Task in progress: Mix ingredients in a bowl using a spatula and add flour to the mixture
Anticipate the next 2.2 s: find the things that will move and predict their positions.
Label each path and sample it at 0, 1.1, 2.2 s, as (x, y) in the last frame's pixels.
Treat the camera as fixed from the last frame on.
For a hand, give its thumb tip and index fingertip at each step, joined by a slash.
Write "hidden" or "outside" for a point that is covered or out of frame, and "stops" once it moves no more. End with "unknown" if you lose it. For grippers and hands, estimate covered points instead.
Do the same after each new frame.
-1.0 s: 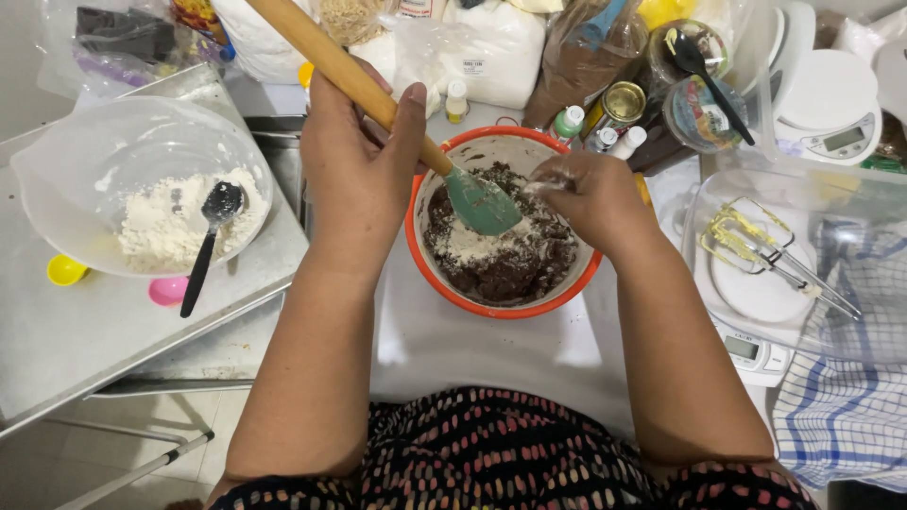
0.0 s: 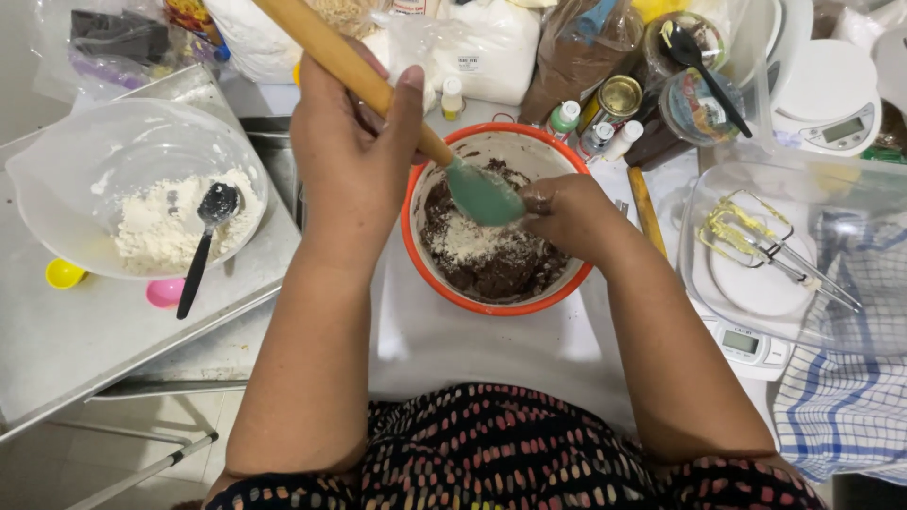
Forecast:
green spatula with wooden handle: (385, 102) (417, 112) (423, 113)
left hand: (412, 75)/(378, 81) (453, 98)/(419, 102) (460, 97)/(419, 102)
right hand: (533, 227)/(506, 205) (492, 204)/(495, 187) (520, 176)/(500, 161)

